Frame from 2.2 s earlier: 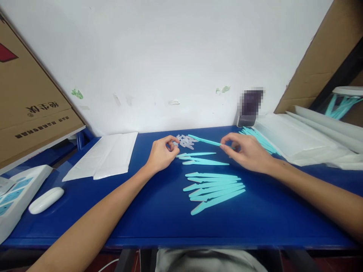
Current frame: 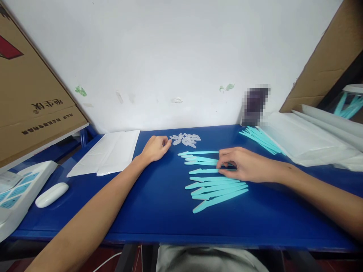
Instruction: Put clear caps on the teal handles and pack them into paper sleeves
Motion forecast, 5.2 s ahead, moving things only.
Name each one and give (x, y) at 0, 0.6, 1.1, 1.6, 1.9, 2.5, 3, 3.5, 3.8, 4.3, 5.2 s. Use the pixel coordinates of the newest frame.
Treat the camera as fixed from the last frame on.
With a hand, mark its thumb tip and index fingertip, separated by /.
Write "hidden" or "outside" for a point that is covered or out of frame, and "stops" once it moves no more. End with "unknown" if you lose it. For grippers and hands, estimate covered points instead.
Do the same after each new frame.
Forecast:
teal handle: (213, 171) (212, 168) (213, 141) (213, 143) (210, 146) (208, 160) hidden hidden hidden hidden hidden
teal handle: (216, 178) (216, 178) (216, 178) (216, 178) (216, 178) (216, 178) (215, 177) (218, 146) (216, 148) (208, 155) hidden
teal handle: hidden hidden hidden hidden hidden (213, 183) (213, 183) (213, 183) (213, 183) (213, 183) (213, 172)
clear plastic cap: (171, 141) (172, 144) (170, 144) (184, 143) (189, 146) (189, 164) hidden hidden hidden hidden hidden
clear plastic cap: hidden hidden hidden hidden hidden hidden (177, 145) (185, 141) (192, 146) (193, 155) hidden
left hand: (172, 142)/(167, 148) (171, 145)/(171, 146) (168, 145)/(171, 146) (183, 145)/(185, 141) (185, 149)/(186, 148) (181, 145)/(186, 143) (174, 148)/(178, 148) (184, 145)/(187, 141) (192, 148)/(192, 147) (198, 156)/(198, 156) (182, 144)/(190, 141)
right hand: (221, 172)/(220, 174) (217, 168)/(225, 171) (222, 148)/(222, 149) (223, 147)/(214, 142) (222, 148)/(212, 146) (217, 160)/(209, 157) (223, 177)/(222, 180) (225, 152)/(224, 152) (225, 150)/(219, 150) (220, 156)/(215, 156) (221, 172)/(223, 175)

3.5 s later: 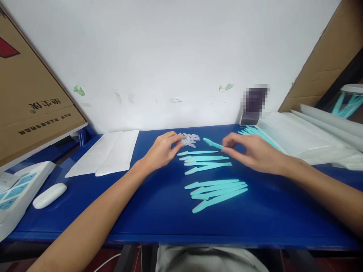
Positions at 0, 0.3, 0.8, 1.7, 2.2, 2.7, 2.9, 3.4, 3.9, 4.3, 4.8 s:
teal handle: (218, 146) (215, 147) (208, 155) hidden hidden hidden hidden hidden hidden hidden hidden
teal handle: (212, 183) (212, 183) (212, 183) (213, 172) (211, 150) (210, 150) (210, 153) (210, 153) (209, 150) (208, 150) (206, 152)
clear plastic cap: (184, 141) (192, 146) (193, 155) hidden hidden hidden hidden hidden hidden hidden hidden
clear plastic cap: hidden hidden hidden hidden (177, 147) (172, 151) (170, 153) (168, 147) (182, 147) (187, 149) (191, 154)
left hand: (183, 145)/(187, 141) (191, 148)/(191, 147) (198, 156)/(197, 156) (182, 144)/(189, 141) (175, 148)/(181, 148) (170, 153)/(174, 150) (167, 152)/(172, 154) (166, 148)/(167, 147) (180, 147)/(179, 148) (184, 148)/(183, 150) (192, 149)/(194, 148)
right hand: (225, 152)/(223, 152) (225, 150)/(218, 149) (220, 156)/(215, 156) (221, 171)/(223, 175) (220, 154)/(217, 155) (219, 153)/(217, 154) (219, 154)/(217, 156) (220, 154)/(217, 155) (220, 152)/(216, 152) (221, 151)/(216, 151) (218, 157)/(213, 158)

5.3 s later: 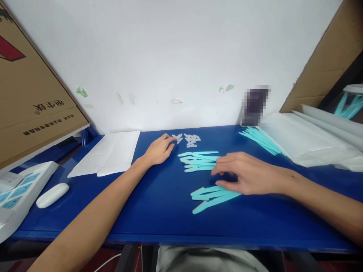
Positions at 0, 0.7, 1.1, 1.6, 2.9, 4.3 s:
teal handle: (216, 188) (216, 178) (217, 160) (218, 141) (209, 147) hidden
clear plastic cap: hidden (183, 152) (180, 151) (177, 149) (189, 146) hidden
left hand: (174, 144)/(177, 140) (176, 152)/(182, 150) (175, 152)/(183, 152) (173, 150)/(170, 152) (183, 149)/(182, 151) (172, 146)/(176, 139)
right hand: (219, 182)/(215, 180) (223, 180)/(226, 181) (221, 169)/(226, 171) (225, 143)/(219, 139) (224, 149)/(213, 146) (224, 186)/(227, 186)

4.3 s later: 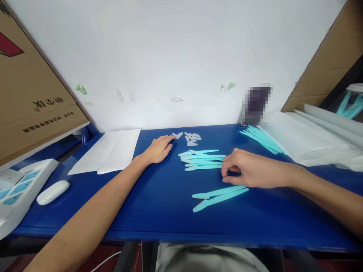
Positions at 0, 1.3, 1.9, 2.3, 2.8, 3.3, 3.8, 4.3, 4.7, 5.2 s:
teal handle: (220, 192) (212, 149) (212, 150) (208, 150) (207, 146) (207, 152) hidden hidden hidden hidden
teal handle: (221, 198) (221, 198) (221, 198) (221, 198) (221, 198) (221, 198) (221, 198) (219, 192) (214, 148) (218, 139)
clear plastic cap: hidden (168, 149) (179, 143) (188, 146) (185, 143) (191, 152) hidden hidden hidden hidden
left hand: (172, 144)/(176, 138) (165, 152)/(171, 148) (177, 147)/(185, 143) (191, 142)/(183, 141) (188, 135)/(179, 142) (198, 147)/(191, 154) (182, 146)/(186, 148) (182, 147)/(183, 149) (176, 148)/(190, 144) (175, 145)/(177, 145)
right hand: (224, 184)/(227, 184) (221, 155)/(223, 158) (221, 152)/(217, 151) (220, 153)/(212, 152) (222, 148)/(214, 147) (220, 154)/(211, 154) (220, 172)/(218, 173) (230, 196)/(236, 195) (223, 153)/(225, 156) (225, 144)/(219, 141)

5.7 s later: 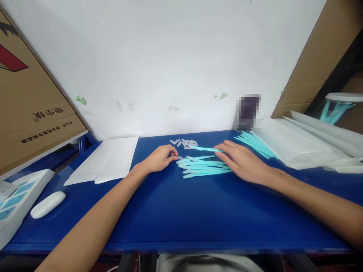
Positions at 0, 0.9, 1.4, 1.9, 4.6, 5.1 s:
clear plastic cap: (179, 158) (187, 149) (187, 149) (188, 151) hidden hidden
bunch of capped teal handles: (204, 166) (204, 166) (204, 166) (204, 166) hidden (209, 149)
left hand: (179, 157)/(177, 158) (184, 154)/(179, 160) (183, 153)/(179, 159) (184, 154)/(179, 161) (272, 131)/(260, 144) (138, 150)/(127, 141)

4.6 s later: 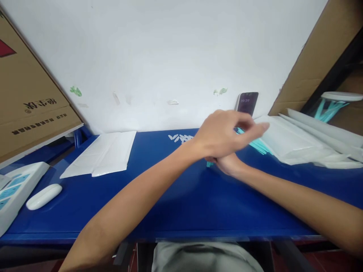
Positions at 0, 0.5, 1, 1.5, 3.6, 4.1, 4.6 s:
bunch of capped teal handles: hidden (207, 144) (199, 161) (177, 157) hidden hidden hidden
white paper sleeve: (115, 153) (119, 154) (115, 146) (123, 134) hidden (296, 131) (296, 131)
white paper sleeve: (88, 156) (88, 156) (88, 156) (88, 156) (88, 156) (102, 154) (112, 153)
bunch of teal handles: (258, 144) (258, 144) (258, 144) (258, 144) (258, 144) (258, 144) (250, 139)
left hand: (270, 125)/(257, 138) (136, 145)/(124, 135) (119, 133)/(121, 135) (109, 127)/(126, 122) (170, 140)/(180, 144) unknown

